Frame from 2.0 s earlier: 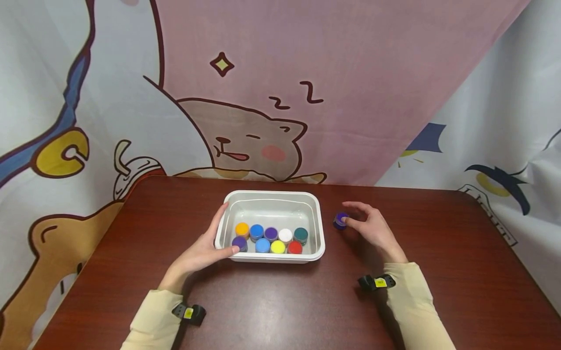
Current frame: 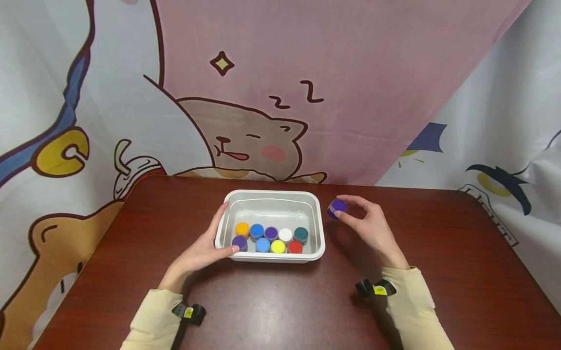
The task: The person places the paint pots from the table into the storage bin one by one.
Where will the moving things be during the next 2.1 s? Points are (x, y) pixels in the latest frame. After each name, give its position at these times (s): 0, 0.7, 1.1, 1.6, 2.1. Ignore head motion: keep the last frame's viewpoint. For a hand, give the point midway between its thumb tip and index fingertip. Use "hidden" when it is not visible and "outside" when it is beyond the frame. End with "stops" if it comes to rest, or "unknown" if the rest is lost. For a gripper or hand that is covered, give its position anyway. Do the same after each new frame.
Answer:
purple-lidded paint pot: (337, 208) (316, 209) (299, 214) (278, 214) (275, 217)
right hand: (343, 206) (322, 207) (305, 212) (282, 212) (277, 215)

